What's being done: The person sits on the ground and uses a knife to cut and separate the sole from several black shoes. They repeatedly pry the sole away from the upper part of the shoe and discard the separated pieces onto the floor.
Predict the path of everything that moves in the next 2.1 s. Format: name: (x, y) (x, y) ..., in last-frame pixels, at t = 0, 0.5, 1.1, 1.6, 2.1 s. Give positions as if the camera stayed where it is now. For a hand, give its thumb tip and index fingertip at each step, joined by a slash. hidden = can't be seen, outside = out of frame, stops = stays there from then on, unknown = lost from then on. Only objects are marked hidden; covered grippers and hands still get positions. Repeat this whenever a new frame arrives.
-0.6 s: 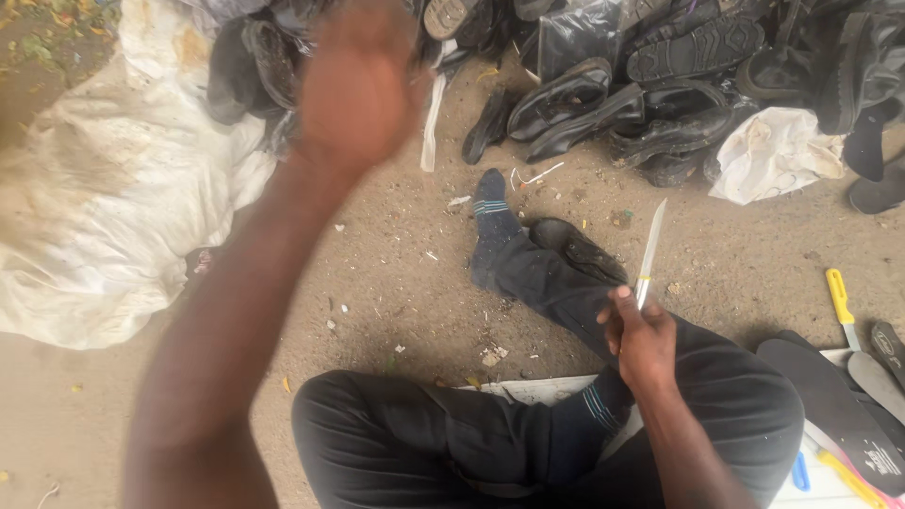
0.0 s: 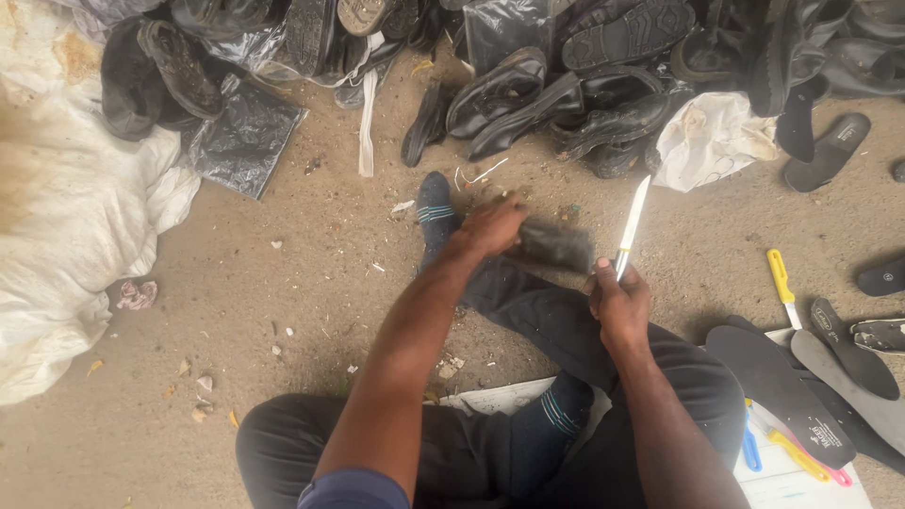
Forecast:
knife with a silver blade: (629, 238) (613, 228) (492, 309) (483, 303) (439, 346)
small black shoe: (546, 245) (389, 311) (409, 305) (418, 293) (415, 309)
left hand: (518, 232)/(520, 209) (410, 326)/(415, 336) (401, 304)/(390, 283) (407, 301)/(398, 293) (411, 333)/(412, 332)
right hand: (605, 263)/(598, 274) (589, 253)/(589, 260) (496, 342)/(509, 347) (489, 332)/(506, 344) (459, 371)/(454, 339)

